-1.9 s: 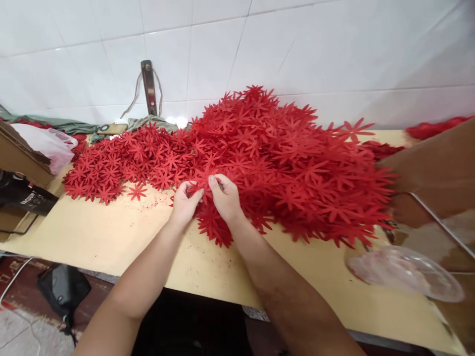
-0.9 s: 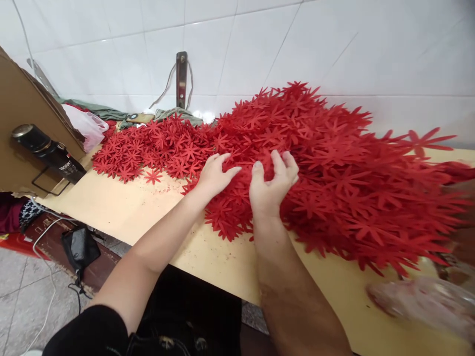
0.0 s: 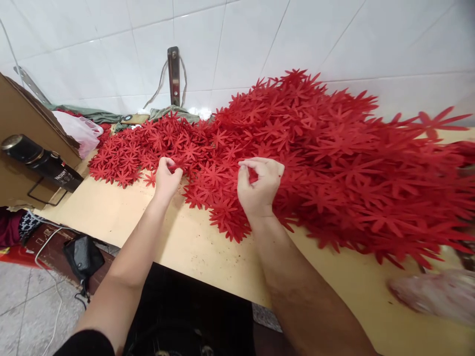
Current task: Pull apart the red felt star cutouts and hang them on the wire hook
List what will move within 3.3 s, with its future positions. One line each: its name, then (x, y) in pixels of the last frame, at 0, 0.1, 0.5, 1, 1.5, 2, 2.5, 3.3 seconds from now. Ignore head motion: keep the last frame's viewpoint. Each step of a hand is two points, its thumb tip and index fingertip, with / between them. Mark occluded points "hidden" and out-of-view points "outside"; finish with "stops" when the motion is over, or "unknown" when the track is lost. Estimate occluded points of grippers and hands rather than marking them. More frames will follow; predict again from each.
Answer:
stack of red felt star cutouts: (174, 166) (179, 166) (218, 189) (195, 196) (212, 199) (224, 200) (211, 204) (223, 200)
left hand: (179, 170)/(175, 165) (185, 171)/(181, 164) (218, 177)/(226, 175) unknown
right hand: (243, 166)/(238, 166) (239, 168)/(234, 167) (227, 166)/(216, 165) (194, 179)/(183, 167) (217, 177)/(203, 168) (237, 166)/(215, 160) (223, 195)/(206, 170) (229, 188)/(213, 167)

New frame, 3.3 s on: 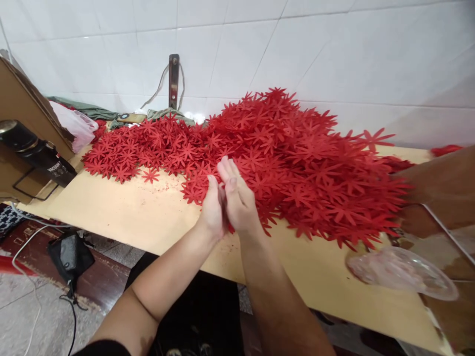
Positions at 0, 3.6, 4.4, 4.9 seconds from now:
stack of red felt star cutouts: (223, 193) (211, 186) (217, 177) (220, 171)
left hand: (209, 178)/(235, 168) (201, 169)/(214, 158) unknown
right hand: (231, 179)/(214, 163) (213, 156)/(202, 154) unknown

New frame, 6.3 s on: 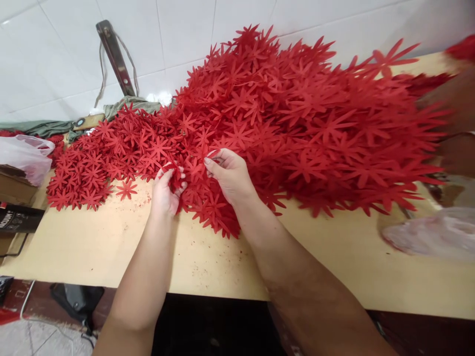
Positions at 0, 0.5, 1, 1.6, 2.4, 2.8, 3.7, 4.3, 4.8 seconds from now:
stack of red felt star cutouts: (176, 178) (195, 167) (194, 170) (188, 181) (194, 168) (195, 165) (186, 169) (192, 168) (192, 166)
left hand: (174, 170)/(173, 167) (200, 170)/(193, 167) (201, 171)/(194, 171) (183, 164)/(183, 166) (202, 171)/(195, 165) (201, 168)/(196, 169) (187, 167)/(184, 166) (172, 164)/(165, 165) (185, 163)/(183, 162)
right hand: (199, 159)/(209, 160) (205, 153)/(209, 171) (199, 157)/(200, 169) (204, 157)/(202, 154) (197, 160)/(207, 170) (196, 156)/(216, 174) (185, 173)/(192, 173) (194, 169)/(202, 165) (196, 164)/(213, 175)

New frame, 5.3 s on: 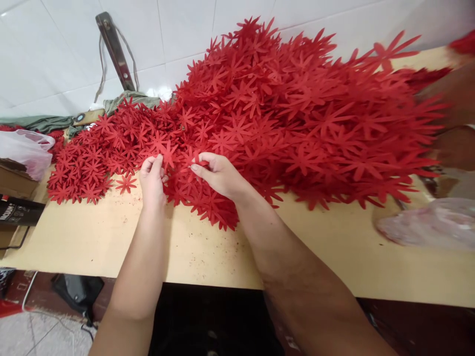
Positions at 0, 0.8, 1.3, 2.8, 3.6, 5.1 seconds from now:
left hand: (166, 152)/(160, 166) (192, 160)/(188, 158) (169, 155)/(167, 158) (196, 160)/(191, 164) (190, 159)/(184, 165) (196, 158)/(188, 174)
right hand: (186, 168)/(194, 170) (190, 156)/(207, 168) (186, 167)/(194, 167) (189, 160)/(202, 170) (198, 152)/(199, 146) (203, 150)/(205, 148)

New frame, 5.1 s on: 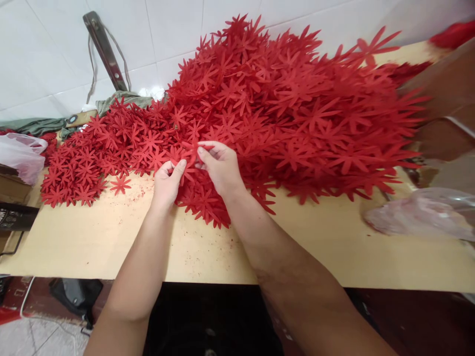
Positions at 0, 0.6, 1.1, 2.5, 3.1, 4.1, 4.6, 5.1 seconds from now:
stack of red felt star cutouts: (186, 157) (183, 158) (208, 144) (170, 171) (184, 156) (174, 155) (185, 163) (188, 162)
left hand: (188, 157)/(181, 174) (190, 160)/(185, 164) (169, 155)/(168, 159) (145, 152)/(169, 154) (195, 164)/(187, 160) (179, 158)/(179, 160) (194, 160)/(189, 164) (184, 160)/(183, 164)
right hand: (195, 149)/(197, 147) (187, 160)/(188, 150) (212, 142)/(218, 139) (170, 178)/(167, 168) (194, 154)/(194, 151) unknown

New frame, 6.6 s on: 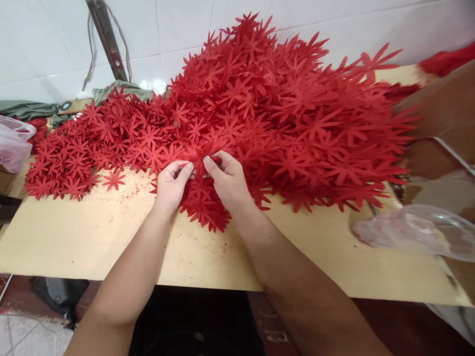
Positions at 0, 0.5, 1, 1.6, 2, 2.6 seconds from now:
stack of red felt star cutouts: (197, 159) (206, 155) (213, 152) (205, 153) (216, 148) (199, 160)
left hand: (199, 163)/(192, 168) (187, 163)/(181, 159) (181, 164)/(179, 163) (187, 162)/(183, 150) (183, 155)/(181, 163) (204, 165)/(193, 176)
right hand: (199, 158)/(202, 164) (216, 146)/(220, 156) (210, 157)/(222, 156) (205, 156)/(217, 158) (216, 149)/(218, 151) (200, 160)/(210, 160)

